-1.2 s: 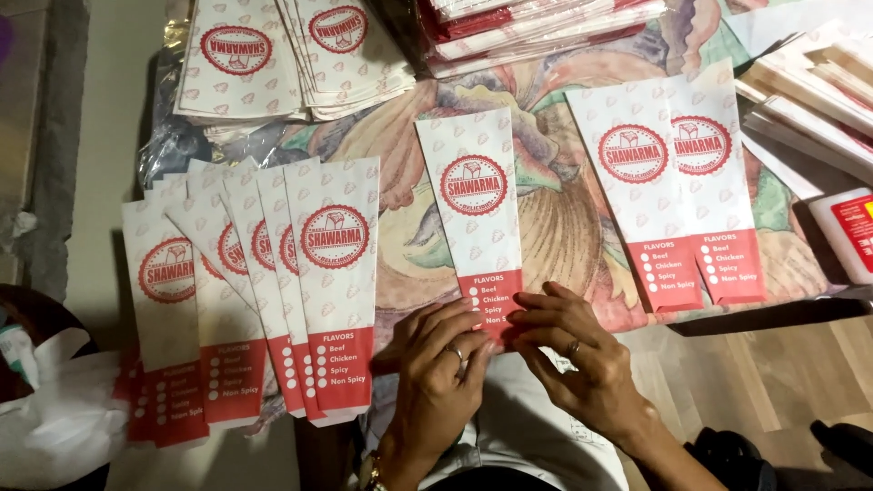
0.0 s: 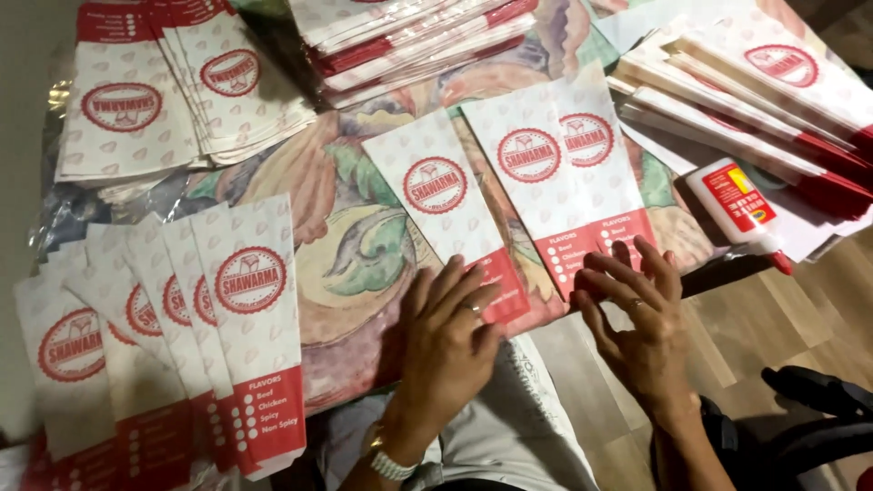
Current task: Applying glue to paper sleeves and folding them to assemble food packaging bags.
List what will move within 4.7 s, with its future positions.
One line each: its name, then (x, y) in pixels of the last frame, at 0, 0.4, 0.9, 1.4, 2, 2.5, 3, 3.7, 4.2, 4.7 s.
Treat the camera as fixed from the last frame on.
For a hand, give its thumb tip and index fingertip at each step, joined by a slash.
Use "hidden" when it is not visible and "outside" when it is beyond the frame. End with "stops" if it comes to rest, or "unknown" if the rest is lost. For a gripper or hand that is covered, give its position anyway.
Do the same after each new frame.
white and red shawarma paper sleeve: (447, 218) (478, 210) stops
white and red shawarma paper sleeve: (256, 327) (256, 327) (256, 327) (256, 327) (349, 258) (367, 253) (371, 253) (366, 250) (378, 242) (434, 224)
white and red shawarma paper sleeve: (214, 334) (214, 334) (214, 334) (214, 334) (304, 283) (289, 286) stops
left hand: (495, 320)/(497, 288) (519, 316)/(536, 276) (526, 314)/(540, 271) (293, 332)/(298, 313) (375, 303)/(353, 259) (301, 353)/(286, 298) (416, 371)/(407, 357) (419, 350)/(402, 343) (423, 351)/(416, 312) (469, 327)/(466, 293)
right hand: (578, 292)/(581, 273) (579, 288)/(584, 270) (579, 289)/(586, 269) (590, 290)/(599, 273) (426, 376)/(407, 345) (433, 372)/(412, 336) (427, 373)/(417, 360) (415, 355)/(420, 351) (513, 309)/(507, 288) (515, 318)/(520, 289)

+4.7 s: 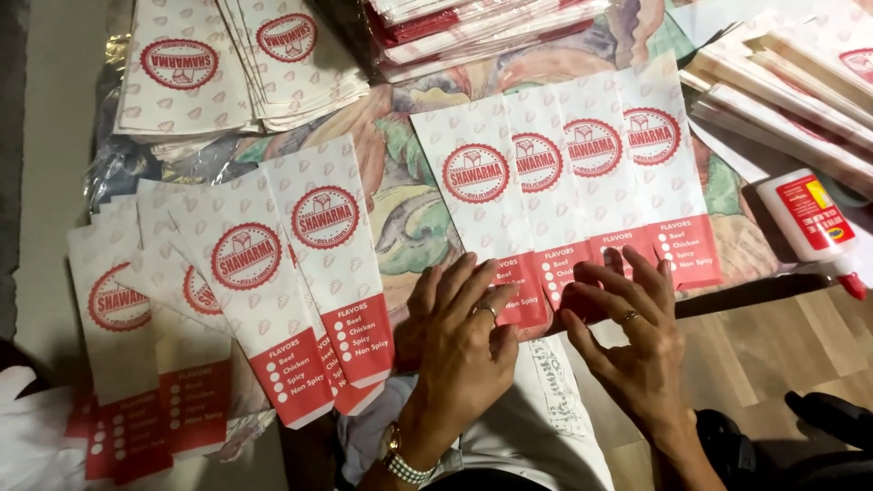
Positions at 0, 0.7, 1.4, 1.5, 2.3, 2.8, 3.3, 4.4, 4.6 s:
white and red shawarma paper sleeve: (337, 259) (335, 256) (428, 226) (430, 225) (424, 229) (423, 230) stops
white and red shawarma paper sleeve: (265, 296) (265, 296) (265, 296) (265, 296) (265, 296) (265, 296) (265, 296) (275, 277) (271, 282)
left hand: (515, 321)/(515, 286) (370, 340)/(367, 282) (469, 308)/(467, 253) (469, 304)/(468, 252) (454, 355)/(445, 337) (449, 348)/(443, 345) (445, 333)/(440, 339) (366, 337)/(357, 292) (352, 332)/(324, 296)
right hand: (564, 316)/(574, 287) (551, 318)/(555, 293) (517, 329)/(515, 307) (517, 329)/(513, 307) (462, 364)/(452, 340) (466, 358)/(460, 343) (469, 342)/(469, 343) (469, 346)/(445, 337) (467, 342)/(446, 339)

